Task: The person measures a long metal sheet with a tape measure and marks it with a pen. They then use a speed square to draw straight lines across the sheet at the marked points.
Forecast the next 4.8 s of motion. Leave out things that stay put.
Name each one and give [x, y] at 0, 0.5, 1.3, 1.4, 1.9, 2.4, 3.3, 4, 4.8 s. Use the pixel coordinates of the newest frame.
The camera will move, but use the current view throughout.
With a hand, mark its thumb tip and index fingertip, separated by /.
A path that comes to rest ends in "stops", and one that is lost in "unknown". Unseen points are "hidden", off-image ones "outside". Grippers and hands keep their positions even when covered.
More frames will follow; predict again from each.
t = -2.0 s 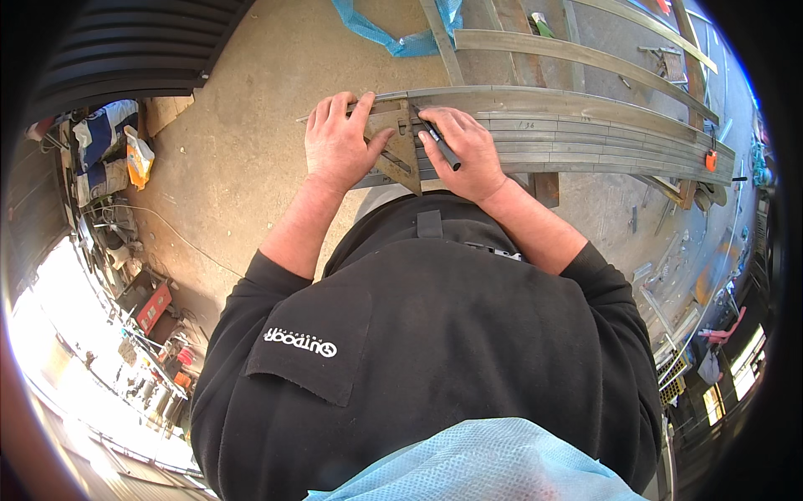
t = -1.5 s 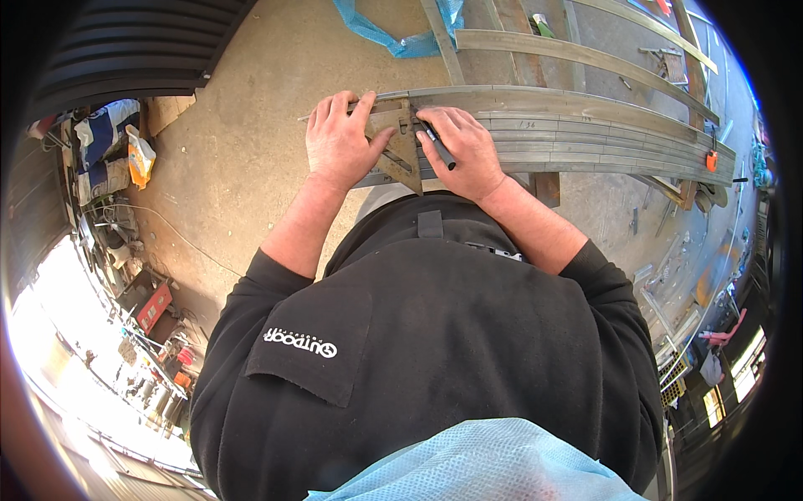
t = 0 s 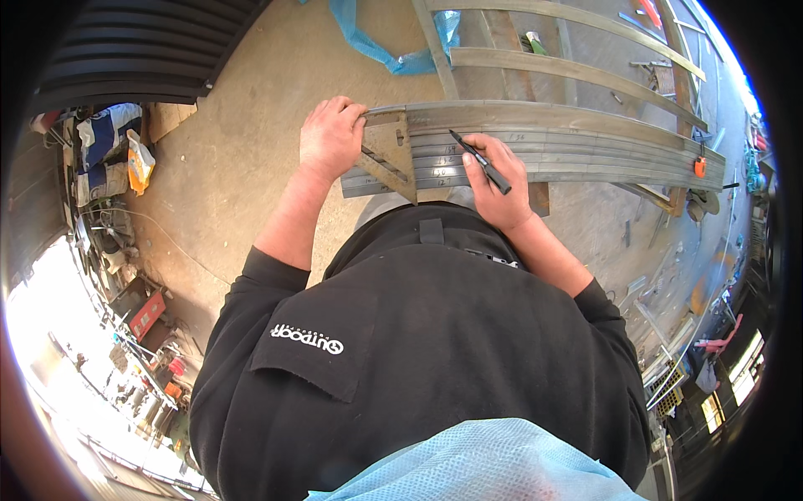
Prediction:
metal speed square: [393, 149] [344, 150] [299, 211] [298, 214] [300, 258] [303, 251] [302, 248] [402, 139] [644, 208]
black marker pen: [483, 163] [536, 183] [495, 165] [477, 161] [415, 131] [414, 131] [428, 127] [509, 191] [629, 262]
left hand: [363, 122]/[362, 111] [320, 130]/[326, 124] [287, 190]/[309, 200] [280, 194]/[303, 207] [290, 236]/[304, 255] [297, 228]/[308, 250] [293, 229]/[304, 247] [366, 92]/[358, 104] [513, 108]/[511, 75]
right hand: [466, 157]/[468, 140] [519, 175]/[513, 157] [473, 161]/[468, 155] [447, 160]/[448, 156] [384, 132]/[394, 128] [387, 130]/[396, 127] [396, 126]/[405, 123] [477, 185]/[475, 160] [632, 239]/[629, 236]

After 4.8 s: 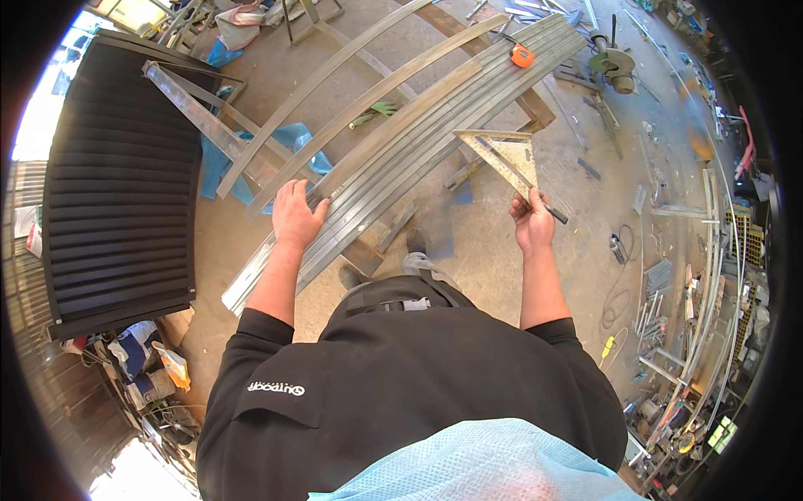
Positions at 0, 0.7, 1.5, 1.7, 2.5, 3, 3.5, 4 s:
metal speed square: [507, 155] [408, 206] [417, 129] [444, 34] [422, 16] [427, 6] stops
black marker pen: [550, 209] [482, 190] [477, 111] [497, 38] [453, 15] [471, 75] [465, 77] [468, 68]
shorter flat metal strip: [364, 150] [364, 150] [364, 150] [364, 150] [364, 150] [365, 164] [357, 169] [357, 167]
left hand: [324, 202]/[304, 182] [373, 221]/[368, 215] [346, 268]/[340, 259] [345, 279]/[339, 274] [393, 301]/[383, 298] [396, 276]/[384, 276] [401, 231]/[387, 230] [370, 201]/[366, 206]
right hand: [533, 189]/[528, 189] [456, 193]/[453, 199] [446, 117]/[449, 113] [472, 38]/[479, 34] [444, 19]/[451, 11] [468, 85]/[457, 73] [469, 88]/[455, 76] [474, 79]/[459, 65]

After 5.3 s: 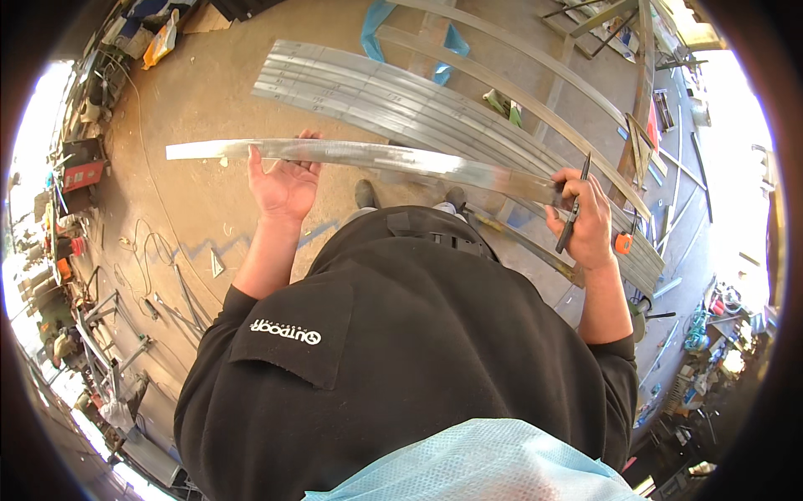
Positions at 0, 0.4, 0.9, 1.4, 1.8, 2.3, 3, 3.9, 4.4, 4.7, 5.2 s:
black marker pen: [573, 207] [467, 186] [368, 196] [449, 187] [441, 198] [403, 189] [369, 187] [461, 197] [523, 298] [523, 309] [526, 311]
shorter flat metal strip: [376, 157] [336, 178] [336, 185] [329, 170] [323, 165] [347, 183] [346, 171] [352, 166] [348, 156] [349, 145] [355, 147]
left hand: [250, 142]/[303, 132] [234, 178]/[272, 170] [290, 172]/[314, 175] [272, 161]/[301, 163] [262, 150]/[291, 153] [332, 168]/[341, 172] [354, 163]/[362, 164] [369, 178]/[371, 166] [358, 171]/[359, 159] [365, 156]/[367, 148] [369, 157]/[372, 153]
right hand: [553, 209]/[569, 197] [445, 200]/[451, 178] [362, 214]/[354, 187] [434, 196]/[430, 169] [423, 207]/[430, 191] [389, 204]/[391, 179] [367, 196]/[364, 177] [435, 192]/[447, 167] [509, 282]/[527, 287] [509, 297]/[525, 302] [512, 300]/[526, 304]

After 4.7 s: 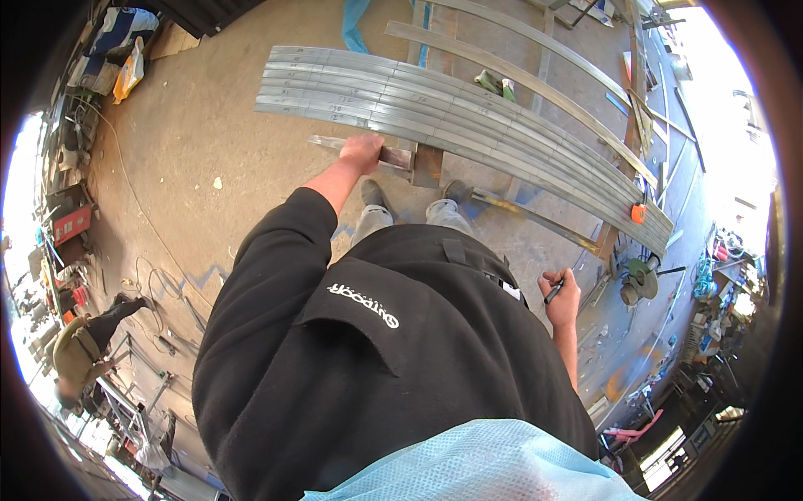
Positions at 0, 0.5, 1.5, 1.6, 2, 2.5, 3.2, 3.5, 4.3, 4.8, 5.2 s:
black marker pen: [555, 289] [556, 289] [573, 267] [588, 250] [624, 182] [608, 156] [625, 174] [593, 190] [569, 174] [566, 164] [577, 174]
shorter flat metal strip: [355, 149] [364, 150] [379, 154] stops
long flat metal strip: [540, 86] [540, 86] [540, 86] [540, 86] [540, 86] [547, 109] [538, 111] [498, 131] [490, 121] [490, 125] [489, 140]
left hand: [373, 159]/[374, 150] [378, 158]/[379, 154] [345, 165]/[338, 164] [352, 154]/[344, 153] [435, 127]/[429, 118] [483, 78]/[486, 65] [457, 82]/[465, 69] [400, 101]/[409, 90] [383, 89]/[392, 82] [372, 85]/[378, 81] [364, 92]/[373, 89]
right hand: [540, 279]/[555, 282] [541, 281]/[555, 283] [561, 254]/[574, 261] [578, 235]/[591, 244] [615, 172]/[626, 176] [611, 158]/[613, 149] [617, 176]/[627, 168] [587, 189]/[593, 181] [570, 174]/[571, 165] [565, 165]/[569, 158] [576, 173]/[578, 167]

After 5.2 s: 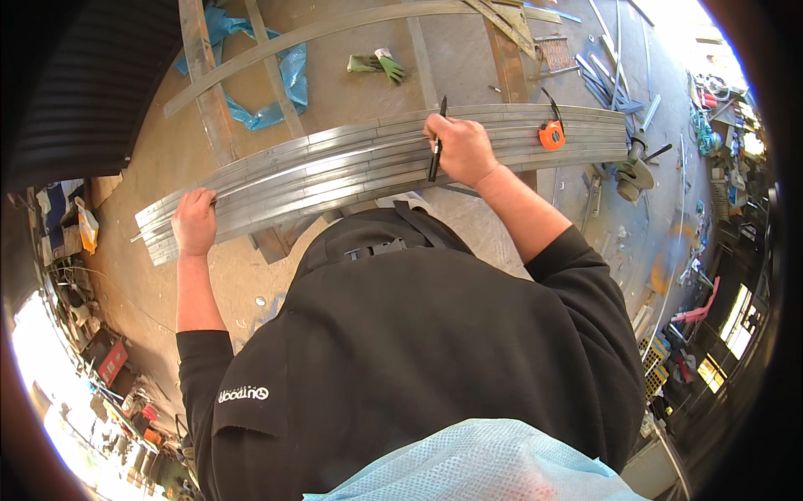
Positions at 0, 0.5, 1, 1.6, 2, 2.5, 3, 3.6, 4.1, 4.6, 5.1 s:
black marker pen: [437, 142] [433, 154] [439, 153] [450, 156] [458, 144] [456, 140] [424, 145] [419, 146] [427, 146] [451, 136] [459, 130]
left hand: [208, 202]/[212, 195] [217, 220]/[216, 212] [226, 218]/[225, 211] [232, 212]/[234, 203] [241, 204]/[240, 194] [244, 203]/[242, 193] [225, 207]/[222, 197] [221, 206]/[219, 197] [226, 205]/[224, 196] [241, 205]/[234, 192] [249, 202]/[243, 185]
right hand: [435, 141]/[432, 133] [437, 155]/[429, 146] [439, 156]/[434, 149] [443, 151]/[442, 144] [448, 146]/[454, 137] [446, 144]/[451, 136] [426, 152]/[424, 141] [424, 154]/[419, 143] [431, 149]/[427, 136] [441, 138]/[447, 130] [448, 133]/[455, 128]

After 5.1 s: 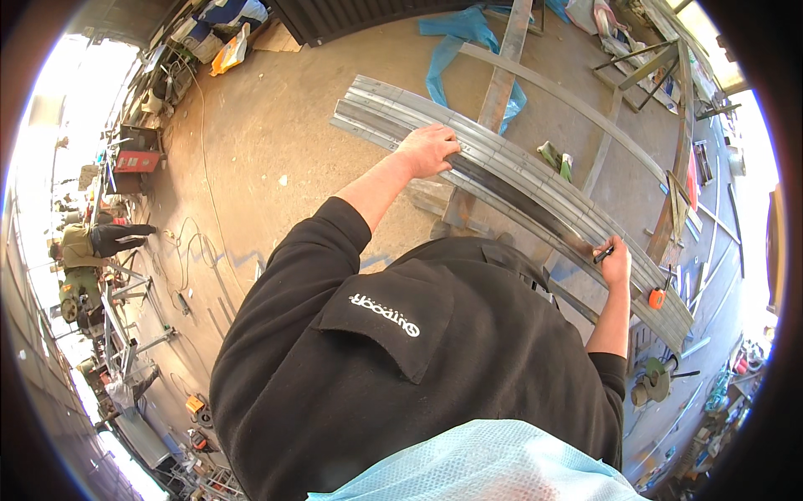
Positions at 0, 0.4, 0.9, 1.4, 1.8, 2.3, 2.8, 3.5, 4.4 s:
black marker pen: [606, 253] [607, 252] [607, 251] [607, 257] [617, 264] [599, 264] [596, 259] stops
long flat metal strip: [524, 203] [522, 200] [521, 200] [518, 198] [515, 196] [496, 183] stops
left hand: [447, 167]/[455, 152] [447, 167]/[456, 152] [450, 169]/[460, 152] [452, 169]/[461, 153] [453, 165]/[459, 146] [345, 119]/[342, 112] [343, 120]/[339, 112] [350, 98]/[326, 108] [347, 104]/[325, 113]
right hand: [598, 250]/[605, 250] [599, 250]/[605, 251] [600, 249]/[607, 250] [597, 254]/[607, 253] [607, 255]/[618, 258] [588, 265]/[602, 261] stops

